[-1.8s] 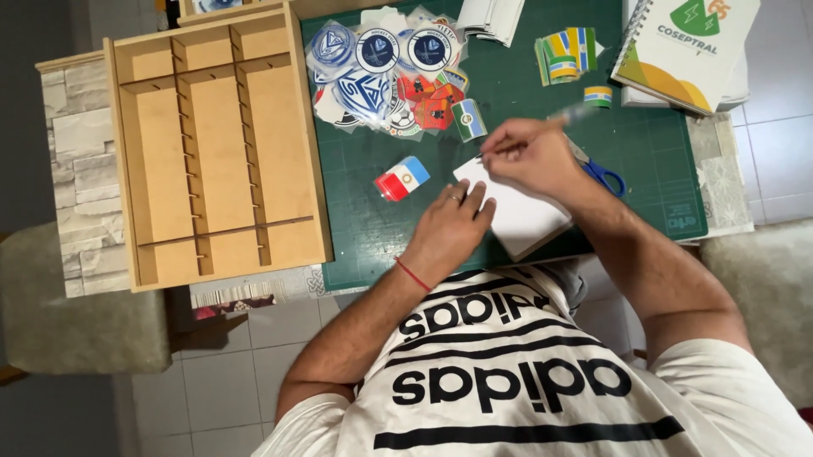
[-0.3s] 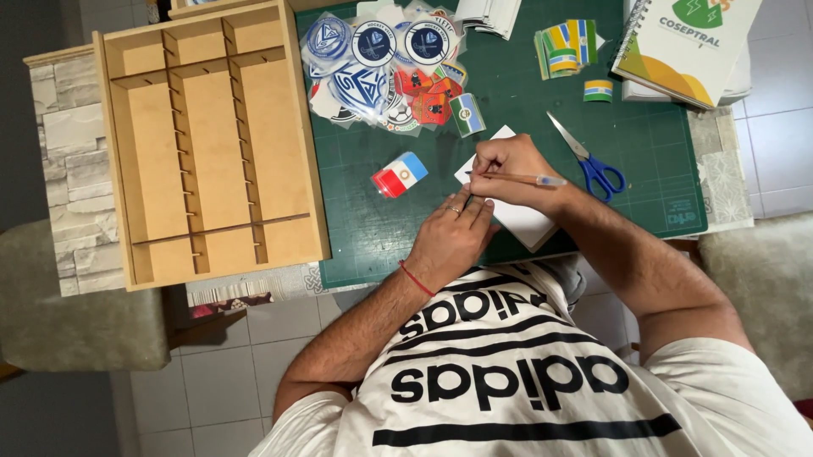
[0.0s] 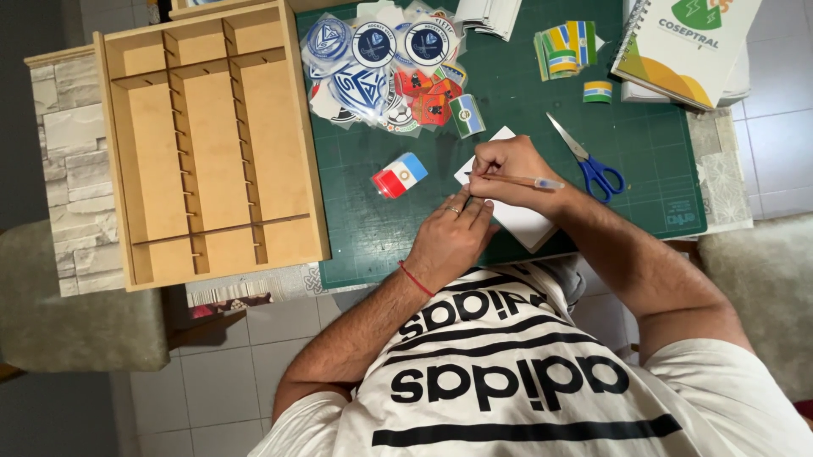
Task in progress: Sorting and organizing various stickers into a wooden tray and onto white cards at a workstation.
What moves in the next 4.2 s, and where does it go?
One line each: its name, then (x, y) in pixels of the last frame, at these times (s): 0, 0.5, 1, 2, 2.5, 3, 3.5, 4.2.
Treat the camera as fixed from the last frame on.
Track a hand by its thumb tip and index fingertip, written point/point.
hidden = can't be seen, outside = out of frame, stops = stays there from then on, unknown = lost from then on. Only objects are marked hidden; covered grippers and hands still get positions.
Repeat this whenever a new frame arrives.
orange pen with clear cap: (516, 179) (515, 180) (524, 172) (521, 173) (520, 173) (605, 111) (598, 128) (589, 139)
left hand: (495, 223)/(490, 203) (496, 223)/(490, 203) (494, 222)/(489, 203) (496, 222)/(490, 204) (496, 222)/(490, 204) (495, 226)/(488, 203) (401, 182)/(431, 161) (377, 215)/(398, 172)
right hand: (464, 182)/(480, 178) (464, 179)/(480, 174) (472, 171)/(488, 168) (469, 174)/(486, 170) (468, 178)/(487, 172) (530, 135)/(533, 132) (612, 150)/(616, 132) (478, 209)/(480, 166)

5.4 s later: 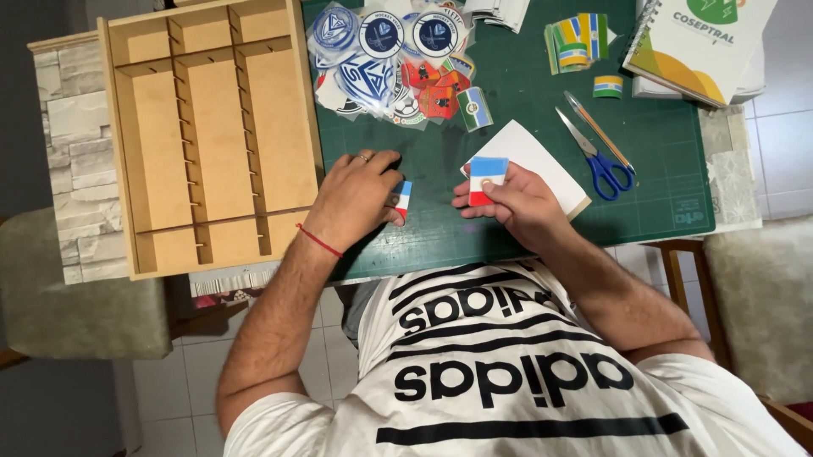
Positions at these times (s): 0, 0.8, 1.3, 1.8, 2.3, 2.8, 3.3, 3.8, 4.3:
red, white and blue flag sticker stack: (486, 182) (473, 198) (465, 210) (271, 230) (166, 249) (175, 251) stops
left hand: (397, 224)/(397, 182) (482, 241)/(482, 160) (455, 209)/(462, 184) (270, 247)/(270, 240) (154, 254)/(145, 251) (160, 260)/(162, 251) (357, 182)/(340, 172) (481, 133)/(470, 63) (481, 127)/(469, 67)
right hand: (484, 185)/(468, 170) (474, 207)/(454, 190) (464, 225)/(459, 202) (436, 254)/(433, 197) (458, 243)/(446, 199) (465, 253)/(452, 205) (481, 206)/(518, 144) (502, 208)/(535, 141) (494, 210)/(519, 152)

